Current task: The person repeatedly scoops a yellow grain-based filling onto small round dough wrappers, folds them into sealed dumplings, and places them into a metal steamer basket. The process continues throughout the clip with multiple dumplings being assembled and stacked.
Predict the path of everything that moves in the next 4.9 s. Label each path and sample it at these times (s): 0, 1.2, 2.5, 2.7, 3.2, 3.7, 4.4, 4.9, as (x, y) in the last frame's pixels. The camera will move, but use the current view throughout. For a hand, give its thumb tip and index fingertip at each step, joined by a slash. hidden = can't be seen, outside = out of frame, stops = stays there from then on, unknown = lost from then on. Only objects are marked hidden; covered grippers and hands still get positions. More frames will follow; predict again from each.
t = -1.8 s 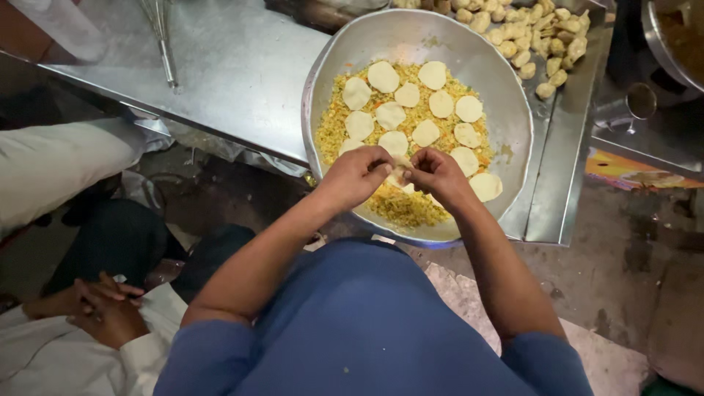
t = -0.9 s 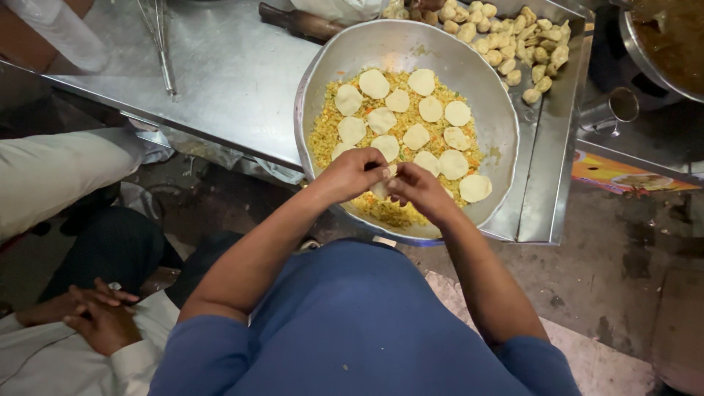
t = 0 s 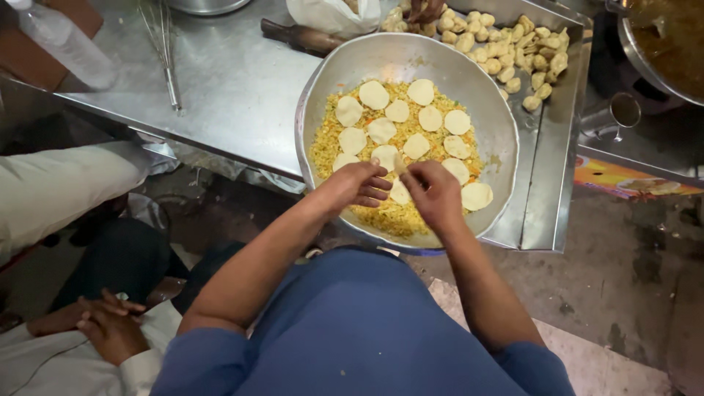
round dough wrapper: (399, 165) (376, 180) (375, 183) (374, 182) (373, 186) (376, 187) (380, 181) (386, 182)
left hand: (376, 162)/(387, 173) (381, 173)/(387, 167) (372, 156)/(386, 169) (372, 157)/(384, 172) (377, 162)/(385, 171) (383, 165)/(394, 176) (379, 170)/(389, 170) (391, 179)/(394, 169)
right hand: (404, 177)/(410, 174) (402, 238)/(391, 231) (392, 198)/(388, 187) (382, 192)/(374, 179) (380, 189)/(378, 181) (385, 190)/(383, 186) (410, 188)/(409, 180) (404, 223)/(404, 220)

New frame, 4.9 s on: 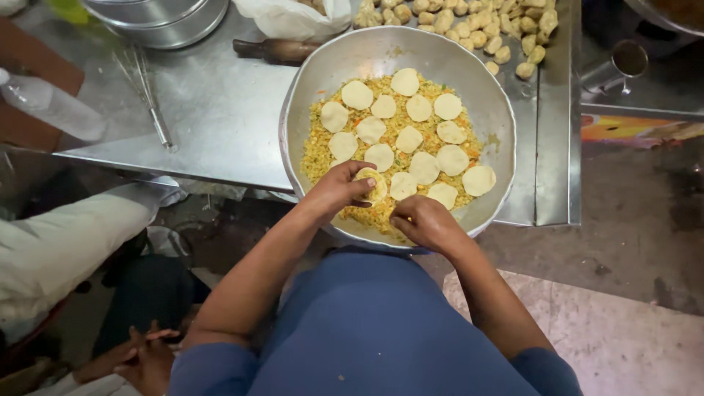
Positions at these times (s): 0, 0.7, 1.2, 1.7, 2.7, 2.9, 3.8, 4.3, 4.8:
round dough wrapper: (371, 185) (372, 188) (373, 186) (372, 186) (377, 194) (380, 192) (381, 195) (379, 198) (384, 191)
left hand: (373, 181)/(377, 170) (374, 184)/(379, 177) (373, 184)/(381, 174) (373, 183)/(378, 173) (384, 192)/(389, 186) (385, 193)/(388, 174) (385, 189)/(391, 188) (383, 195)/(389, 180) (368, 171)/(391, 175)
right hand: (395, 222)/(395, 219) (394, 197)/(389, 185) (397, 201)/(396, 189) (393, 207)/(386, 184) (389, 201)/(393, 196) (389, 199)/(393, 188) (392, 199)/(394, 195) (389, 201)/(390, 191) (402, 192)/(403, 186)

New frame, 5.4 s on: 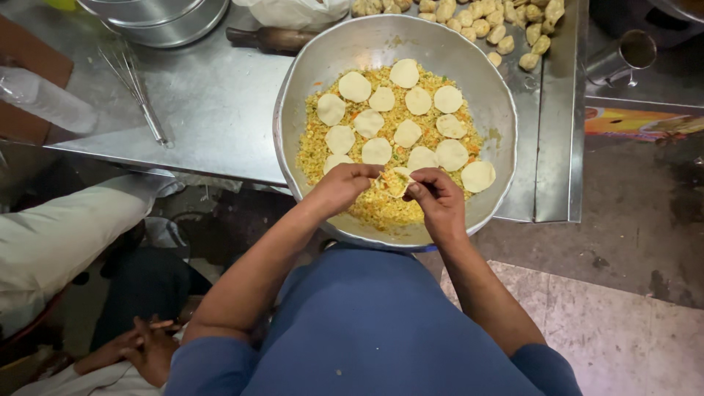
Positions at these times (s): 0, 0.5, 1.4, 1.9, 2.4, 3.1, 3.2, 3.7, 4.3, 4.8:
left hand: (367, 183)/(382, 173) (366, 190)/(378, 170) (387, 176)/(397, 173) (387, 183)/(398, 181) (385, 174)/(397, 168) (385, 171)/(396, 165) (386, 170)/(397, 166) (389, 181)/(399, 180) (389, 174)/(400, 173) (390, 178)/(400, 174)
right hand: (412, 186)/(414, 178) (416, 186)/(417, 178) (400, 192)/(401, 185) (395, 193)/(397, 183) (402, 185)/(405, 181) (400, 186)/(403, 180) (398, 185)/(403, 181) stops

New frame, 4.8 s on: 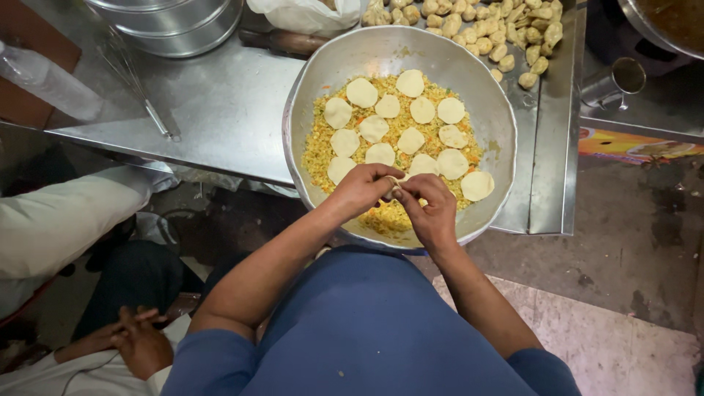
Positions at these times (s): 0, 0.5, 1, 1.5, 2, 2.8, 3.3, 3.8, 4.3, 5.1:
round dough wrapper: (394, 186) (393, 188) (395, 184) (397, 188) (393, 190) (397, 187) (392, 192) (387, 191) (383, 191) (373, 169)
left hand: (393, 181)/(402, 178) (391, 182)/(400, 177) (392, 176)/(405, 172) (391, 184)/(402, 180) (390, 177)/(405, 176) (392, 176)/(405, 172) (393, 182)/(405, 179) (390, 177)/(399, 179) (385, 165)/(397, 183) (364, 157)/(348, 154)
right hand: (397, 191)/(403, 186) (397, 194)/(400, 189) (402, 186)/(406, 184) (400, 191)/(403, 177) (399, 190)/(404, 187) (404, 185)/(407, 185) (399, 193)/(403, 192) (396, 194)/(397, 186) (391, 190)/(392, 186) (372, 179)/(370, 161)

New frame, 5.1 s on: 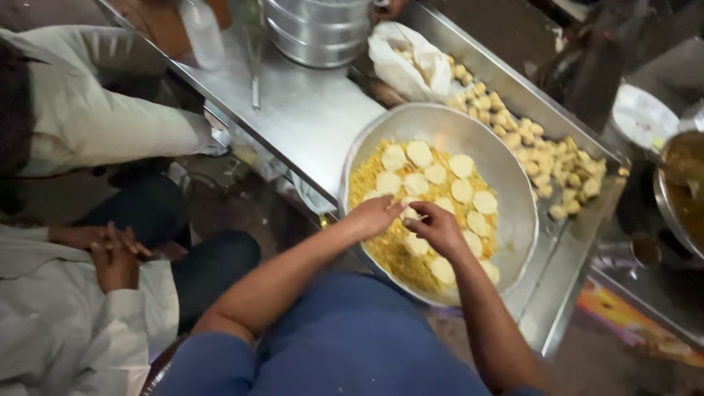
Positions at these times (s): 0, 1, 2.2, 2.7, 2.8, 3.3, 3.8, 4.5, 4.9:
round dough wrapper: (388, 184) (388, 184) (416, 222) (406, 210) (408, 210) (410, 211) (413, 220) (428, 232) (427, 230)
left hand: (409, 201)/(394, 193) (389, 252)/(388, 254) (409, 217)/(412, 209) (403, 205)/(404, 195) (403, 205)/(406, 196) (405, 205)/(409, 195) (400, 191)/(417, 198) (412, 203)/(423, 205) (418, 202)/(431, 211)
right hand: (407, 222)/(411, 207) (439, 184)/(438, 177) (423, 262)/(415, 246) (410, 274)/(405, 274) (410, 272)/(398, 258) (414, 278)/(407, 272) (428, 273)/(422, 263) (433, 234)/(431, 223) (432, 231)/(431, 220)

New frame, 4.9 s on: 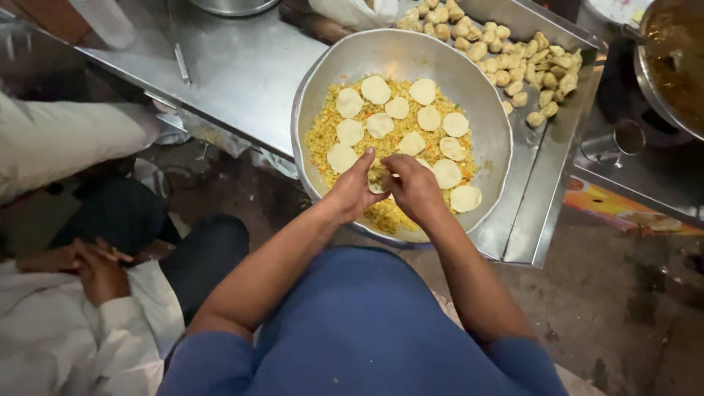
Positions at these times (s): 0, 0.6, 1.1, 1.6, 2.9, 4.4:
round dough wrapper: (377, 178) (378, 173) (377, 166) (384, 171) (392, 177) (388, 181)
left hand: (370, 149)/(388, 155) (378, 151)/(384, 159) (383, 161)/(388, 153) (389, 162)/(394, 162) (399, 172)/(405, 173) (397, 176)/(404, 175)
right hand: (388, 178)/(385, 165) (397, 180)/(397, 171) (392, 206)/(389, 199) (392, 190)/(403, 170) (405, 184)/(409, 177) (401, 187)/(405, 180)

